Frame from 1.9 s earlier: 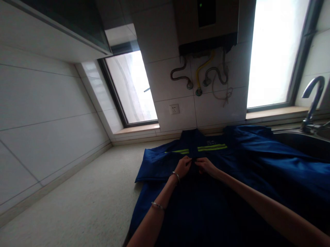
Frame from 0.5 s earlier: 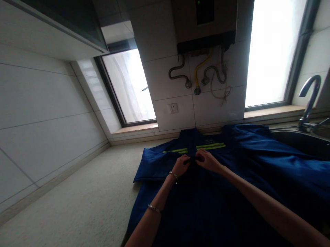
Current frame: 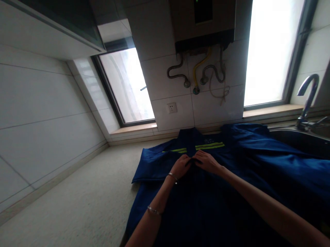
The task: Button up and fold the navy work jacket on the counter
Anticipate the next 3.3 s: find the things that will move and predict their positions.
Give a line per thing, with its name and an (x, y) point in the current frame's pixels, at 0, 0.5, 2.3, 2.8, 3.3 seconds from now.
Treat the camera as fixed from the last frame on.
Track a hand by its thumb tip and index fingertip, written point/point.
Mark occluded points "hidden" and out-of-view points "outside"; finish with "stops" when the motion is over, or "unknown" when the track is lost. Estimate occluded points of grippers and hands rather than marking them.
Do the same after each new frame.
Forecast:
right hand: (196, 162)/(192, 160) (196, 164)/(193, 164) (201, 155)/(198, 151) (201, 154)/(199, 157) (201, 156)/(200, 159)

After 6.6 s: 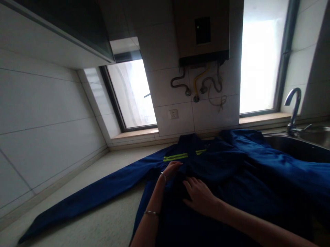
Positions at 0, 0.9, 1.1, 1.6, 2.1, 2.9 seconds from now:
left hand: (183, 163)/(182, 166) (183, 163)/(185, 160) (188, 167)/(192, 165) (194, 169)/(197, 167) (194, 167)/(196, 167) (195, 163)/(196, 164)
right hand: (185, 201)/(182, 183) (202, 166)/(196, 162) (204, 159)/(201, 156) (199, 163)/(195, 160) (200, 163)/(196, 161) (200, 166)/(197, 167)

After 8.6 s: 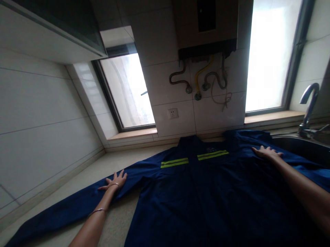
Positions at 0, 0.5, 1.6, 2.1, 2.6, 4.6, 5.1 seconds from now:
right hand: (251, 145)/(257, 145) (225, 147)/(221, 142) (237, 156)/(243, 148) (211, 146)/(211, 144) unknown

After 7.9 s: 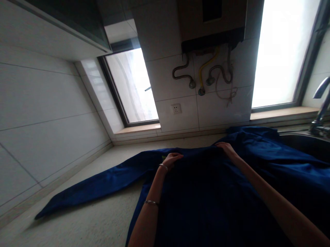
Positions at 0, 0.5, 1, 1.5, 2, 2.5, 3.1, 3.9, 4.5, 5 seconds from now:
navy work jacket with yellow stripes: (197, 193) (197, 193) (196, 192) (195, 191) (195, 191) (194, 191) (195, 191) (196, 189) stops
left hand: (183, 156)/(182, 156) (183, 152)/(183, 154) (183, 150)/(183, 154) (182, 152)/(174, 145) (185, 156)/(183, 148) (183, 157)/(180, 147) (189, 157)/(192, 155) (210, 143)/(203, 149) (207, 136)/(203, 136) (208, 139)/(202, 132)
right hand: (218, 146)/(216, 146) (197, 159)/(192, 155) (196, 150)/(191, 149) (195, 140)/(191, 139) (196, 137)/(193, 136) (195, 145)/(192, 138) unknown

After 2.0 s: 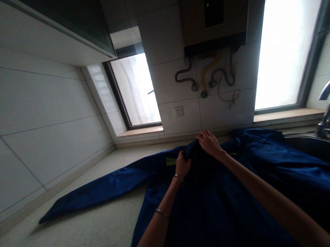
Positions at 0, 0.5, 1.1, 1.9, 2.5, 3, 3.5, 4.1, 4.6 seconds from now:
navy work jacket with yellow stripes: (201, 196) (199, 195) (201, 196) (201, 193) (200, 191) (200, 191) (200, 190) stops
left hand: (189, 159)/(187, 151) (187, 160)/(184, 150) (193, 160)/(196, 158) (214, 146)/(207, 151) (211, 138)/(207, 139) (212, 142)/(206, 135) unknown
right hand: (200, 140)/(197, 138) (199, 147)/(196, 141) unknown

